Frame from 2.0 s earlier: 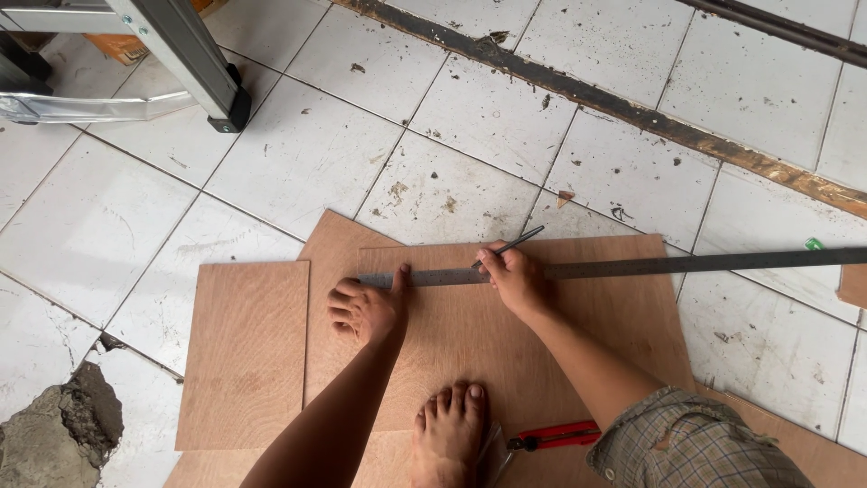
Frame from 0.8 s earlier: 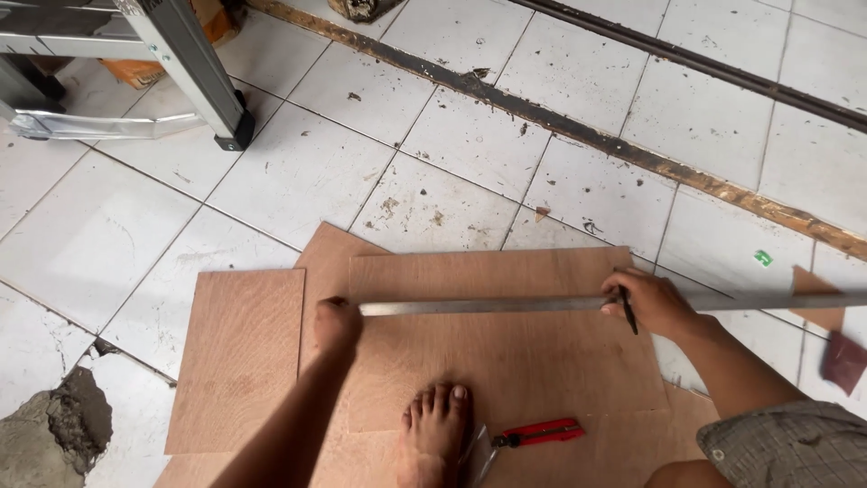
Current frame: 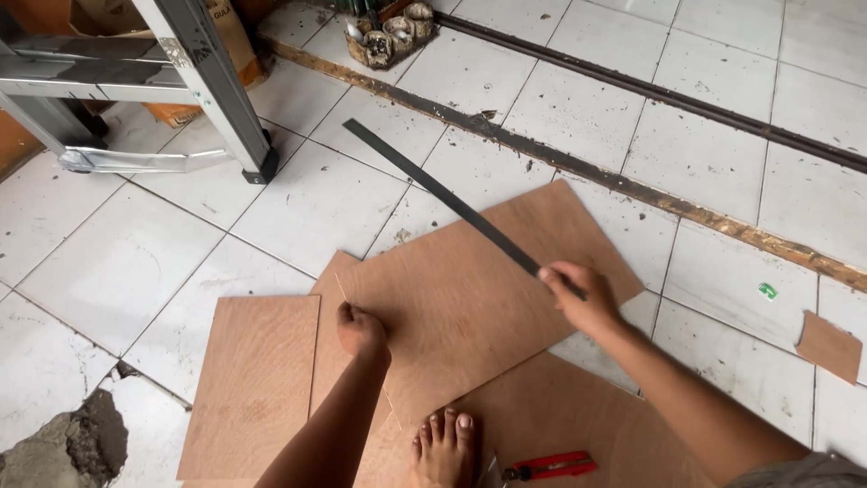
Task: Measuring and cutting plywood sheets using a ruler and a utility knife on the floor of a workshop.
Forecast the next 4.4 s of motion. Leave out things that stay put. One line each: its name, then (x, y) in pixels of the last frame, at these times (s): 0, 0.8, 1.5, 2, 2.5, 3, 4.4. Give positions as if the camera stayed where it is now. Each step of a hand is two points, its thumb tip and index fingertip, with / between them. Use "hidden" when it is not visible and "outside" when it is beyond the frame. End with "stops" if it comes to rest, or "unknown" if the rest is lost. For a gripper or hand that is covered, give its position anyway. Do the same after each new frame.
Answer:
long steel ruler: (508, 248) (467, 321) (477, 328) (479, 320) (464, 315) (462, 307) (464, 314)
black pencil: (572, 286) (501, 324) (556, 321) stops
red utility knife: (550, 466) (550, 466) (513, 439) (524, 372) (510, 391) (514, 393) (516, 401)
left hand: (353, 312)/(354, 304) (467, 352)/(464, 311) (471, 369)/(470, 331) (467, 353)/(461, 317) (453, 298)/(429, 259) (456, 294)/(434, 254) (462, 322)/(435, 256)
right hand: (543, 277)/(544, 277) (507, 327)/(509, 320) (519, 440)/(523, 422) (511, 381)/(521, 368) (498, 397)/(502, 358) (499, 399)/(505, 360) (505, 402)/(507, 368)

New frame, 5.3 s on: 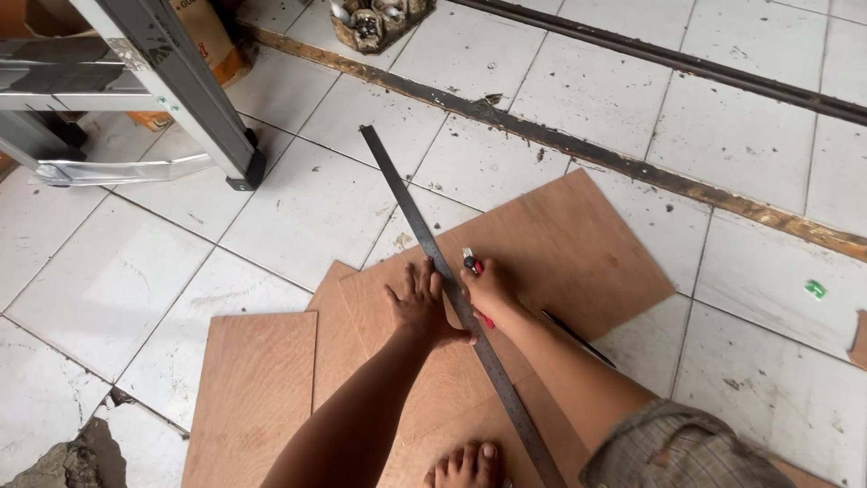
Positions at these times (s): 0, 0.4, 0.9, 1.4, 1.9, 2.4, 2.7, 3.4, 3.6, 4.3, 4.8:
long steel ruler: (461, 309) (457, 300) (460, 306) (461, 316) (470, 329) (471, 337) (474, 338) (461, 303) (458, 296) (464, 317) (472, 326)
red utility knife: (477, 282) (448, 245) (444, 251) (460, 285) (492, 349) (515, 399) (519, 401) (465, 239) (445, 241) (502, 362) (532, 378)
right hand: (468, 271)/(475, 271) (445, 251)/(455, 256) (439, 261)/(451, 258) (464, 293)/(474, 295) (498, 358)/(506, 361) (520, 411)/(527, 411) (524, 417)/(532, 409) (461, 247)/(463, 256) (444, 248)/(450, 255) (512, 367)/(521, 375) (525, 394)/(541, 395)

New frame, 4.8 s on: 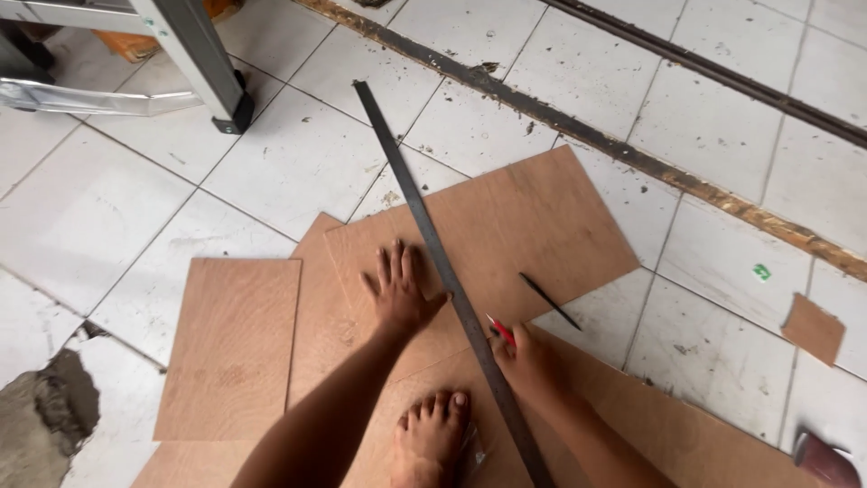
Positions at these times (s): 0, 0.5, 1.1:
long steel ruler: (451, 285) (479, 265) (472, 256)
red utility knife: (504, 333) (494, 267) (491, 262)
small plywood offcut: hidden (402, 294) (316, 311)
left hand: (448, 297)/(410, 245) (385, 287)/(336, 281) (272, 312)/(258, 302)
right hand: (497, 347)/(511, 350) (480, 303)/(500, 279) (477, 311)/(500, 272)

